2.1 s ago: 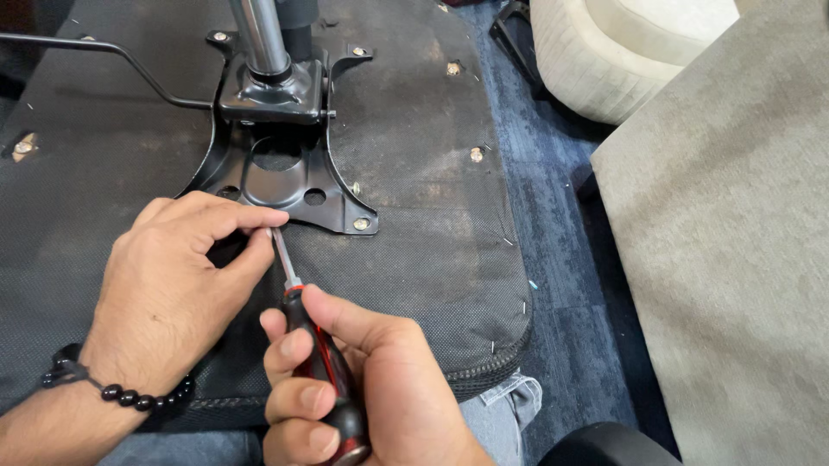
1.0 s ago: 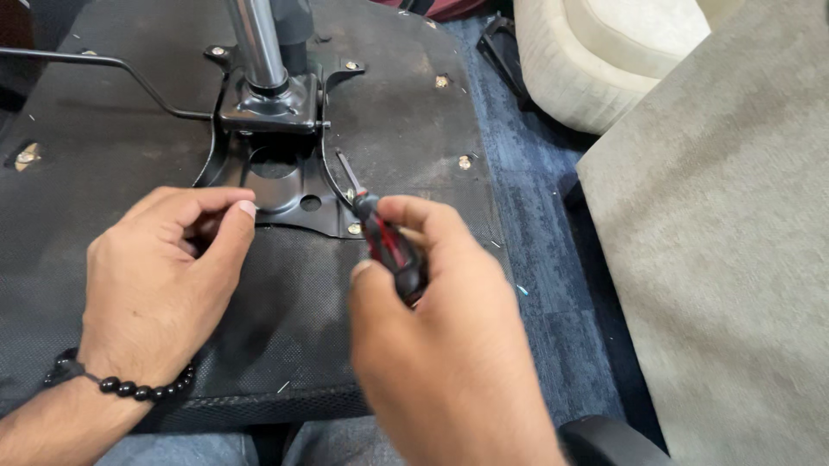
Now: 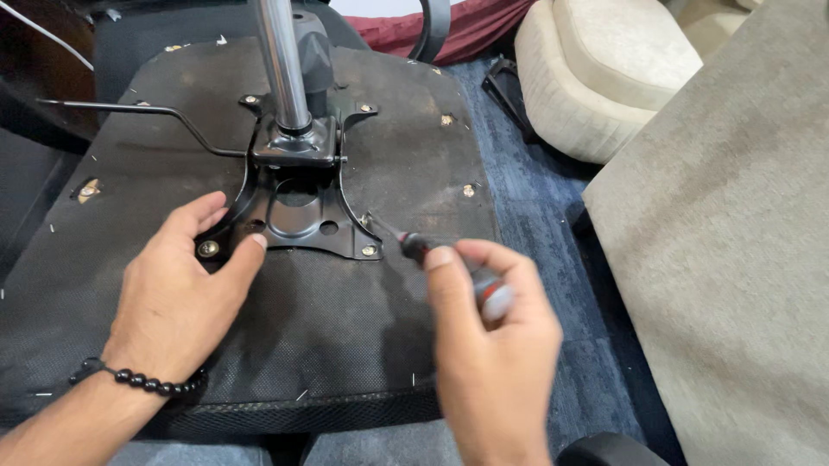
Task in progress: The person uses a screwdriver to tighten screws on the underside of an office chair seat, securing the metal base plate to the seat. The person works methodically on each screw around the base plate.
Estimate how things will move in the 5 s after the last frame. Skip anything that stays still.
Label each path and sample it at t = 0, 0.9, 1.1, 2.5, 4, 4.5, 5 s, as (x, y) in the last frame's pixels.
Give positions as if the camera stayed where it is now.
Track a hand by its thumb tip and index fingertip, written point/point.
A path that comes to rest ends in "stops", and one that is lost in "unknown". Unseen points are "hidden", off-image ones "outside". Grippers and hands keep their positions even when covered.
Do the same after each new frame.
black and red screwdriver: (434, 255) (315, 217) (322, 206) (450, 177) (344, 123) (348, 137) (336, 150)
black office chair seat with metal base plate: (285, 192) (285, 192) (298, 183) (287, 166) (257, 188) (264, 192) (257, 203)
left hand: (254, 241)/(209, 199) (232, 300)/(154, 237) (175, 226)/(96, 209) (331, 261)/(242, 183) (276, 250)/(217, 185) (253, 252)/(244, 176) (215, 258)/(218, 187)
right hand: (442, 258)/(449, 252) (323, 206)/(320, 199) (342, 226)/(342, 200) (492, 134)/(467, 162) (341, 145)/(349, 116) (341, 163)/(353, 137) (312, 186)/(352, 153)

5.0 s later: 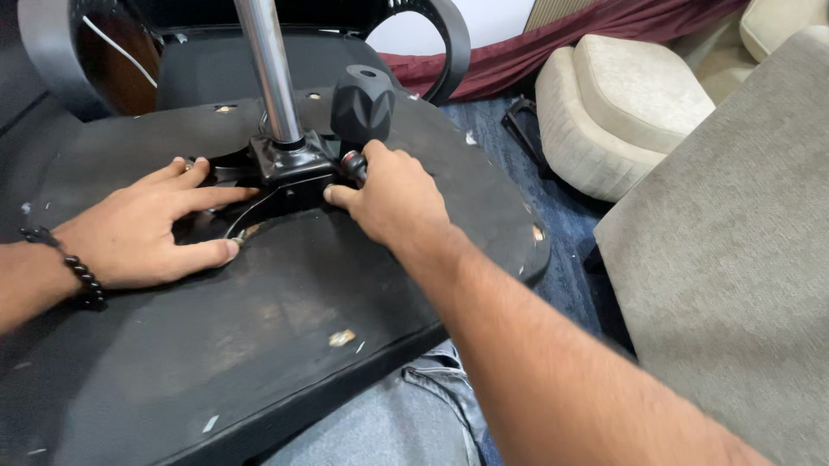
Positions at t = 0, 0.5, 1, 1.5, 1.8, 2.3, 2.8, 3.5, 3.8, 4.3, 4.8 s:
black and red screwdriver: (354, 166) (338, 192) (356, 95) (318, 85) (339, 173) (308, 304) (316, 329) (359, 283) (340, 284) stops
black office chair seat with metal base plate: (278, 207) (278, 215) (293, 217) (289, 218) (286, 211) stops
small metal screw: (241, 237) (241, 237) (241, 237) (241, 237) (241, 237) (235, 224) (274, 232) (272, 227) (265, 232) stops
left hand: (234, 251)/(247, 189) (202, 244)/(231, 174) (128, 193)/(199, 217) (216, 262)/(208, 204) (224, 253)/(229, 224) (222, 240)/(212, 231) (235, 241)/(231, 204) (249, 235)/(255, 225) (243, 230)/(251, 222) stops
right hand: (328, 194)/(367, 170) (314, 204)/(357, 202) (298, 46)/(314, 96) (264, 16)/(259, 88) (299, 134)/(290, 182) (312, 357)/(335, 324) (327, 375)/(343, 340) (380, 308)/(378, 345) (369, 307)/(349, 329) (366, 300)/(371, 349) (373, 307)/(367, 348)

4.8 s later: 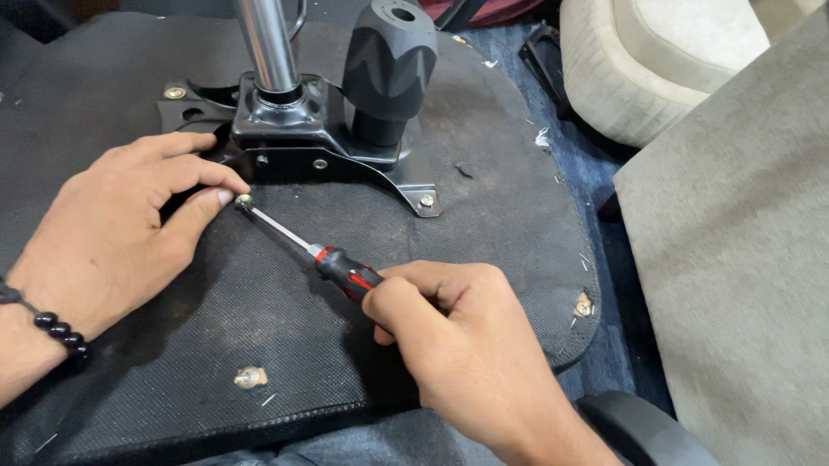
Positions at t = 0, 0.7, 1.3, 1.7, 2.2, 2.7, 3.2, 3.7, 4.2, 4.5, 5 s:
black and red screwdriver: (341, 271) (338, 283) (337, 283) (319, 287) (316, 284) (318, 277) (302, 267) (294, 275) (286, 270) (283, 284) (298, 270)
small metal screw: (242, 201) (238, 200) (239, 200) (224, 192) (227, 191) (233, 189) (233, 191) (227, 192) (226, 191) (229, 186) (224, 192)
left hand: (219, 194)/(231, 186) (219, 199)/(227, 188) (217, 198)/(226, 189) (193, 193)/(194, 168) (212, 196)/(212, 162) (217, 195)/(213, 165) (221, 193)/(215, 162) (212, 186)/(217, 156) (177, 167)/(195, 144) (275, 306)/(311, 248) (299, 314)/(321, 249)
right hand: (383, 293)/(377, 342) (359, 321)/(356, 312) (360, 329)/(360, 314) (329, 337)/(343, 296) (326, 317)/(337, 299) (325, 322)/(348, 278) (269, 255)/(313, 269) (270, 298)/(326, 301) (301, 277)/(318, 348) (237, 319)/(334, 295) (282, 273)/(314, 273)

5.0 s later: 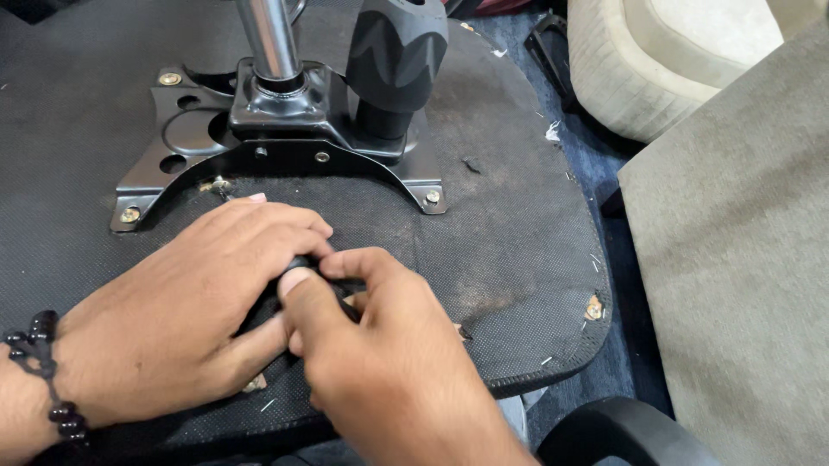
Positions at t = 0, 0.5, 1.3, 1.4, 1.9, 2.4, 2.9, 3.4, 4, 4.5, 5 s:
black and red screwdriver: (298, 269) (293, 293) (262, 312) (262, 308) (273, 292) (288, 271) (281, 292) (266, 289) (248, 290) (275, 297) (235, 273)
left hand: (298, 315)/(322, 247) (295, 302)/(324, 236) (309, 301)/(334, 243) (311, 295)/(336, 253) (321, 275)/(330, 236) (308, 273)/(333, 214) (302, 260)/(327, 240) (309, 231)/(302, 221) (307, 273)/(311, 211) (304, 262)/(322, 204) (266, 213)/(239, 170)
right hand: (281, 274)/(315, 272) (344, 293)/(314, 379) (226, 343)/(297, 350) (242, 358)/(305, 353) (280, 271)/(311, 301) (302, 269)/(280, 321) (257, 332)/(321, 323) (301, 292)/(252, 338) (212, 336)/(263, 326) (311, 272)/(272, 346) (261, 274)/(240, 344)

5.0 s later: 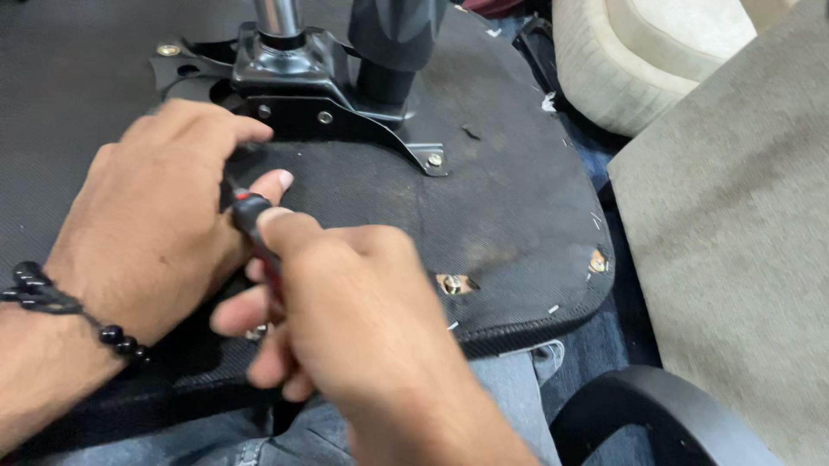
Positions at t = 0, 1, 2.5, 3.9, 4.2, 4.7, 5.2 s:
black and red screwdriver: (254, 217) (298, 242) (287, 231) (285, 267) (266, 236) (300, 234) (276, 242)
left hand: (278, 175)/(252, 135) (234, 178)/(204, 151) (242, 161)/(227, 139) (298, 197)/(284, 209) (261, 142)/(250, 158) (248, 122)/(236, 177) (268, 168)/(261, 211)
right hand: (279, 219)/(255, 290) (296, 267)/(325, 328) (268, 259)/(320, 287) (251, 256)/(310, 282) (302, 241)/(242, 309) (327, 229)/(279, 239) (254, 298)/(329, 309)

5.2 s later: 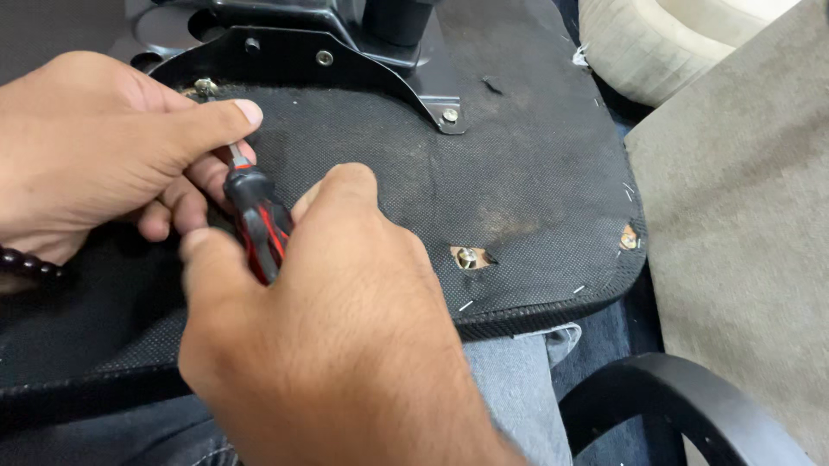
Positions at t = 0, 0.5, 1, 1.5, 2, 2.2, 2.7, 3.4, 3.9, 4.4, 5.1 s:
black and red screwdriver: (253, 201) (228, 189) (244, 181) (239, 163) (258, 185) (252, 192) (261, 196) (235, 202) (269, 199) (239, 200) (235, 201)
left hand: (247, 117)/(239, 168) (238, 108)/(218, 179) (242, 110)/(232, 167) (234, 117)/(241, 160) (241, 100)/(235, 160) (235, 107)/(230, 169) (242, 110)/(234, 180) (234, 91)/(240, 133) (247, 116)/(242, 173) (231, 115)/(227, 177) (247, 115)/(228, 180)
right hand: (225, 265)/(315, 280) (276, 178)/(179, 244) (246, 223)/(265, 293) (253, 167)/(281, 254) (267, 188)/(272, 263) (291, 166)/(212, 240) (248, 231)/(286, 279) (191, 290)/(232, 287) (266, 250)/(298, 302) (249, 274)/(276, 280) (227, 208)/(195, 269)

